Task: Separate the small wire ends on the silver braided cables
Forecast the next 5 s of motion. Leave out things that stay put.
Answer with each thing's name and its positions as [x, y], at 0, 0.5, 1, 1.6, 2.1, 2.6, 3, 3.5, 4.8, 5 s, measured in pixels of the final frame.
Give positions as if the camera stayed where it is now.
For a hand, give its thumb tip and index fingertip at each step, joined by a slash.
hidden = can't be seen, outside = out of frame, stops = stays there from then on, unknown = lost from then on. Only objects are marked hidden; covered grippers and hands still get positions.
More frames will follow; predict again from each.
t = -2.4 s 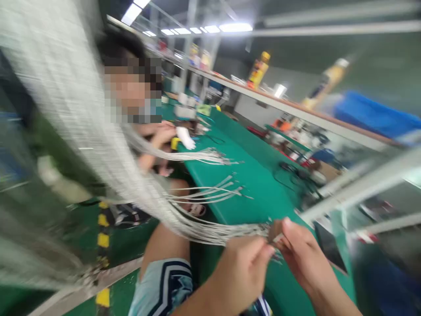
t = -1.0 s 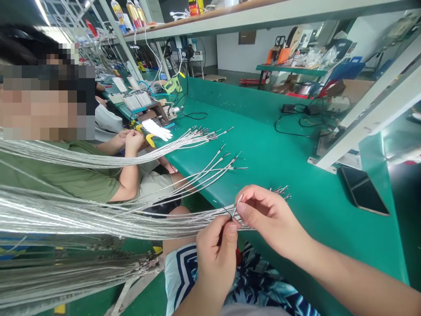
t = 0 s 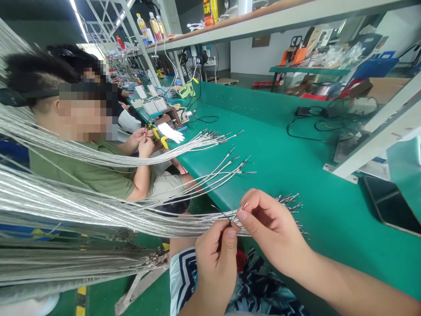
silver braided cable: [231, 224] [231, 225] [234, 230] [234, 232] [236, 236] [249, 243] [253, 246] [252, 246] [259, 239] [253, 242]
left hand: [230, 226]/[240, 233] [232, 229]/[241, 237] [234, 235]/[245, 243] [235, 236]/[243, 243] [239, 239]/[244, 256] [248, 250]/[258, 256] [251, 250]/[260, 259] [249, 252]/[258, 261] [255, 246]/[266, 248] [250, 250]/[260, 251]
right hand: [239, 213]/[246, 221] [236, 216]/[240, 222] [240, 210]/[253, 208] [244, 224]/[242, 228] [248, 249]/[245, 255] [285, 250]/[263, 252] [298, 241]/[275, 236] [290, 231]/[277, 229] [297, 245]/[271, 244] [299, 244]/[273, 239]

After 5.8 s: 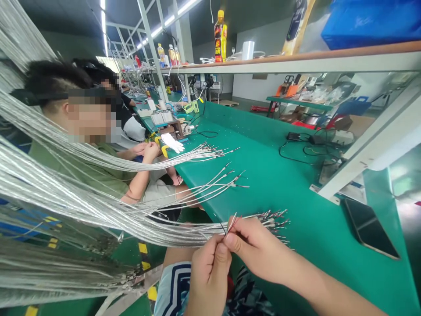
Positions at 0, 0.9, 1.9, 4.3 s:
silver braided cable: [225, 236] [234, 238] [227, 150] hidden
left hand: [225, 241]/[232, 254] [231, 237]/[232, 263] [227, 159]/[235, 155] [245, 241]/[246, 224]
right hand: [222, 235]/[233, 249] [239, 208]/[254, 239] [235, 244]/[232, 217] [251, 239]/[256, 259]

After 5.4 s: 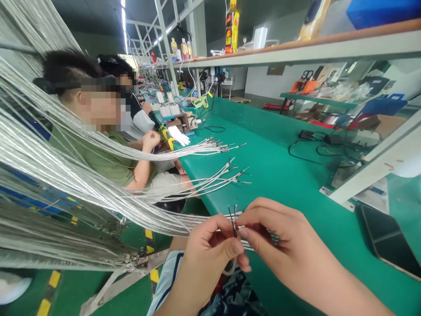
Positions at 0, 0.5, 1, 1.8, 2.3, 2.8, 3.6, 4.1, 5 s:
silver braided cable: [236, 235] [238, 239] [232, 242] [225, 236] [226, 246] [226, 244] [234, 237] [227, 230] [221, 229]
left hand: [245, 239]/[241, 244] [247, 244]/[236, 248] [231, 238]/[236, 249] [230, 235]/[224, 243] [237, 248]/[225, 258] [241, 252]/[228, 265] [239, 238]/[238, 249] [223, 231]/[226, 241] [222, 227]/[220, 231]
right hand: [245, 226]/[240, 240] [245, 235]/[249, 243] [235, 237]/[241, 237] [236, 231]/[231, 235] [237, 243]/[237, 250] [238, 237]/[235, 247] [228, 229]/[241, 236] [233, 231]/[232, 239] [223, 230]/[227, 232]

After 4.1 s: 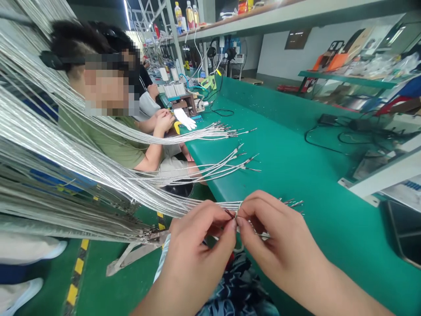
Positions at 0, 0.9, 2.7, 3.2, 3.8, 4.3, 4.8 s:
silver braided cable: [236, 220] [229, 218] [230, 218] [225, 214] [234, 210] [242, 211] [239, 223]
left hand: [231, 221]/[234, 232] [229, 216]/[227, 219] [232, 202]/[224, 211] [224, 204]/[220, 211] [225, 207]/[226, 207] [247, 215]/[247, 232] [239, 228]/[245, 238]
right hand: [242, 222]/[241, 231] [231, 219]/[235, 221] [245, 219]/[242, 222] [235, 215]/[232, 218] [237, 207]/[229, 213] [248, 198]/[250, 208] [249, 224]/[244, 231]

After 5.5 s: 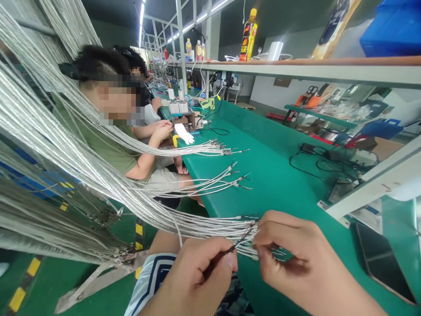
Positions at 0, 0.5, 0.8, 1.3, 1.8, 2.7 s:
silver braided cable: [232, 250] [235, 250] [224, 248] [223, 239] [227, 245] [228, 249]
left hand: [229, 253]/[226, 280] [235, 255]/[235, 278] [226, 249]/[226, 273] [226, 241]/[222, 267] [229, 245]/[225, 272] [225, 258]/[226, 281]
right hand: [270, 251]/[268, 260] [280, 249]/[279, 256] [276, 233]/[278, 241] [249, 217]/[246, 223] [240, 234]/[242, 241] [262, 247]/[252, 253]

